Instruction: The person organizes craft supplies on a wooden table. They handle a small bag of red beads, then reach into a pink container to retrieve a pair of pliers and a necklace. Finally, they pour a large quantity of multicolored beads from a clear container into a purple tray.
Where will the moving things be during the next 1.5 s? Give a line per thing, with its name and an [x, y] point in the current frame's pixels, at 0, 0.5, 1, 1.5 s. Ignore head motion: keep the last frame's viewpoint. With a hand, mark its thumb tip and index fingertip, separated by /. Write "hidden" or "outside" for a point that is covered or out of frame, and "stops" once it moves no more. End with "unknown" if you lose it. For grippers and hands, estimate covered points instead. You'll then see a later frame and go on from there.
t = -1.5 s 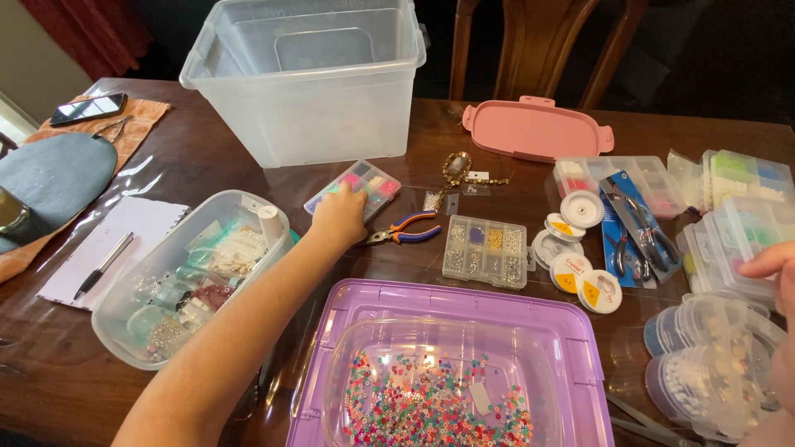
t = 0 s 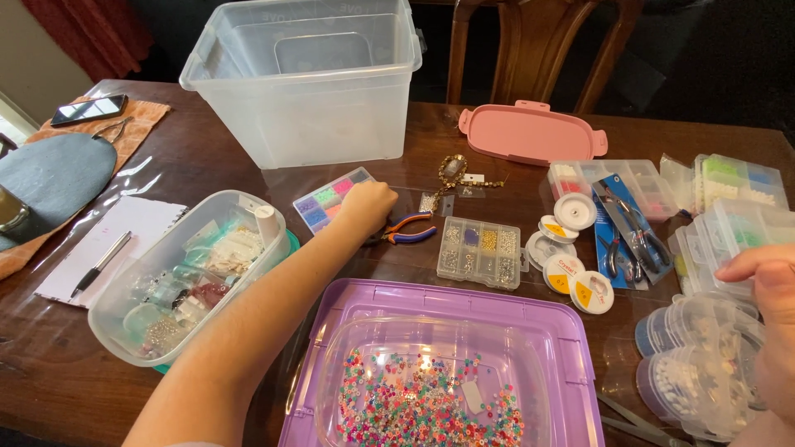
small clear compartment box of colorful beads: [339, 204] [338, 202] [347, 206] [353, 213]
left hand: [377, 209]/[383, 211] [371, 210]/[379, 212] [347, 231]/[366, 195] [327, 173]/[352, 165]
right hand: [777, 257]/[726, 275] [770, 254]/[721, 269] [731, 254]/[693, 266] [717, 254]/[682, 262]

